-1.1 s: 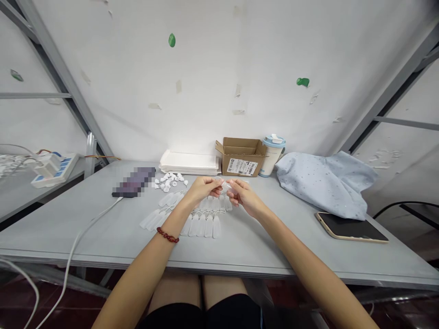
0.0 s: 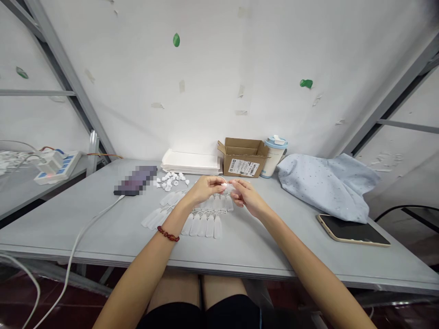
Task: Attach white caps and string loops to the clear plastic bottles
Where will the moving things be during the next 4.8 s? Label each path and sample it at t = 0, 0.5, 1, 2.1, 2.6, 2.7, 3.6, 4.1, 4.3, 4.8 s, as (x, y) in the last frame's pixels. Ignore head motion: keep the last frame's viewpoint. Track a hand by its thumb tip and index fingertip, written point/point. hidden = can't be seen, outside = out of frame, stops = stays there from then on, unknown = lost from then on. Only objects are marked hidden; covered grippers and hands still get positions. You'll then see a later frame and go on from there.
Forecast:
clear plastic bottle with string: (231, 189) (228, 182) (229, 184) (231, 184) (242, 177) (243, 179) (245, 183) stops
clear plastic bottle with string: (230, 205) (230, 205) (230, 205) (230, 205) (230, 205) (230, 205) (230, 205) (230, 203) (233, 194) (224, 188)
small white cap: (225, 186) (221, 182) (223, 183) (225, 184) (235, 178) (236, 178) (238, 182) stops
small white cap: (187, 182) (187, 182) (187, 182) (187, 182) (187, 182) (187, 182) (199, 183) (206, 175) (216, 176) (219, 178)
left hand: (229, 187)/(229, 187) (225, 176)/(222, 186) (228, 178)/(223, 188) (229, 182)/(224, 190) (190, 179)/(194, 178) (186, 182)/(190, 177) (194, 188)/(201, 190) (210, 178)/(210, 176) (215, 176)/(218, 174) (218, 179)/(217, 178)
right hand: (232, 180)/(231, 185) (232, 183)/(231, 180) (234, 182)/(234, 186) (235, 180)/(237, 187) (247, 175)/(247, 182) (249, 176)/(248, 181) (250, 186)/(248, 182) (230, 203)/(236, 205) (233, 199)/(241, 203) (225, 190)/(224, 198)

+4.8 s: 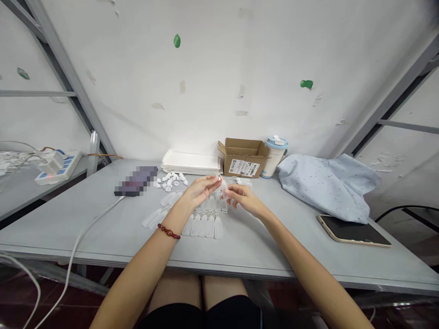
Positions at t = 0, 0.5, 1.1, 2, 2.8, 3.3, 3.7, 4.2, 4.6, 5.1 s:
clear plastic bottle with string: (224, 188) (226, 187) (227, 186) (227, 187) (226, 185) (226, 186) (227, 186) (229, 184) stops
small white cap: (219, 178) (222, 177) (225, 178) (224, 178) (224, 177) (224, 178) (225, 180) (225, 184) stops
left hand: (219, 179)/(217, 178) (222, 179)/(219, 176) (224, 178)/(226, 177) (224, 178)/(224, 177) (224, 179)/(223, 178) (224, 181)/(224, 172) (225, 179)/(225, 180) (227, 182)/(226, 187) (231, 184)/(230, 188) (230, 185)/(227, 195)
right hand: (225, 191)/(224, 198) (228, 186)/(224, 192) (228, 187)/(228, 188) (228, 187)/(229, 188) (227, 186)/(227, 187) (227, 186)/(226, 194) (229, 184)/(228, 195) (234, 179)/(234, 185) (236, 176)/(239, 188) (236, 178)/(239, 189)

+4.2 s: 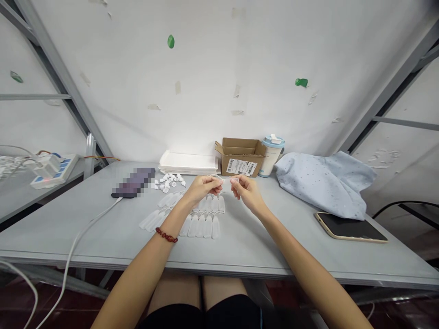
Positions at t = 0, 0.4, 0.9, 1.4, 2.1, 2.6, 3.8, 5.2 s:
clear plastic bottle with string: (226, 184) (230, 182) (229, 184) (232, 186) (229, 185) (228, 185) (243, 184) hidden
clear plastic bottle with string: (222, 205) (222, 205) (222, 205) (222, 205) (222, 205) (222, 205) (222, 205) (223, 188)
small white cap: (220, 184) (223, 183) (223, 185) (227, 187) (224, 186) (218, 186) (237, 182) hidden
left hand: (225, 182)/(223, 187) (228, 183)/(227, 188) (228, 185)/(224, 195) (227, 188)/(226, 195) (228, 185)/(224, 195) (216, 185)/(216, 188) (185, 189)/(189, 189) (218, 184)/(219, 181)
right hand: (231, 178)/(232, 185) (233, 175)/(237, 187) (233, 178)/(237, 188) (233, 177)/(241, 190) (231, 179)/(236, 190) (235, 177)/(237, 188) (240, 185)/(238, 184) (224, 187)/(224, 193)

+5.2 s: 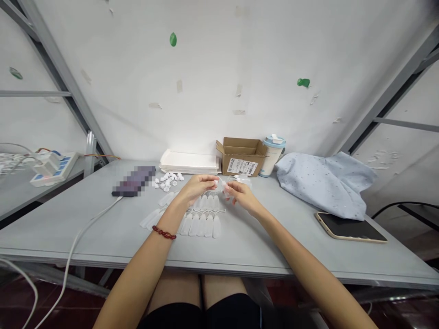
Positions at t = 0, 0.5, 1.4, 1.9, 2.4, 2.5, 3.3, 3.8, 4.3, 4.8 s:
small white cap: (217, 182) (218, 184) (221, 188) (223, 187) (224, 189) (225, 188) (221, 185) stops
left hand: (219, 183)/(220, 180) (223, 185)/(222, 187) (225, 183)/(222, 191) (225, 188)/(223, 193) (227, 186)/(224, 192) (226, 188)/(225, 191) (227, 183)/(222, 191) (225, 181)/(222, 194) (225, 186)/(223, 192) (226, 181)/(220, 192)
right hand: (225, 186)/(224, 192) (227, 183)/(225, 187) (227, 183)/(228, 188) (229, 182)/(229, 187) (228, 182)/(230, 187) (228, 181)/(229, 188) (229, 181)/(231, 191) (228, 181)/(229, 189) (229, 180)/(235, 192) (229, 179)/(236, 191)

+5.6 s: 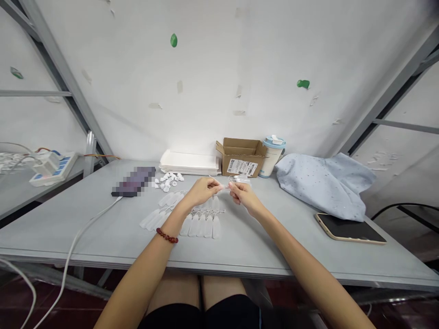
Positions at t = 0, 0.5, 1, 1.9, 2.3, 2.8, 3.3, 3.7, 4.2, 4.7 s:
clear plastic bottle with string: (226, 186) (236, 184) (243, 185) (240, 186) (246, 188) stops
clear plastic bottle with string: (216, 204) (216, 204) (216, 204) (216, 204) (216, 201) (220, 202) (225, 191) stops
small white cap: (219, 186) (230, 184) (237, 185) (234, 185) (239, 186) stops
small white cap: hidden hidden hidden hidden (185, 176) (204, 175) (203, 175) (209, 178) (216, 181) (219, 185)
left hand: (223, 187)/(222, 189) (173, 183)/(173, 182) (167, 188)/(166, 186) unknown
right hand: (228, 181)/(235, 192) (239, 182)/(238, 183) (244, 187)/(242, 184) (238, 187)/(236, 183) (219, 199)/(214, 200) (219, 201)/(217, 208) (224, 194)/(220, 192) (224, 193)/(221, 193) (223, 192)/(221, 195) (226, 191)/(225, 193)

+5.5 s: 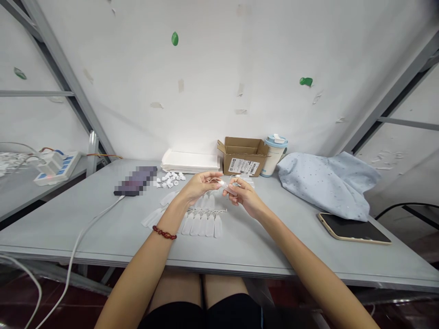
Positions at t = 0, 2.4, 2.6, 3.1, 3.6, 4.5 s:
left hand: (223, 186)/(224, 175) (221, 179)/(218, 183) (221, 179)/(217, 183) (220, 180)/(217, 183) (221, 179)/(219, 183) (224, 180)/(222, 187)

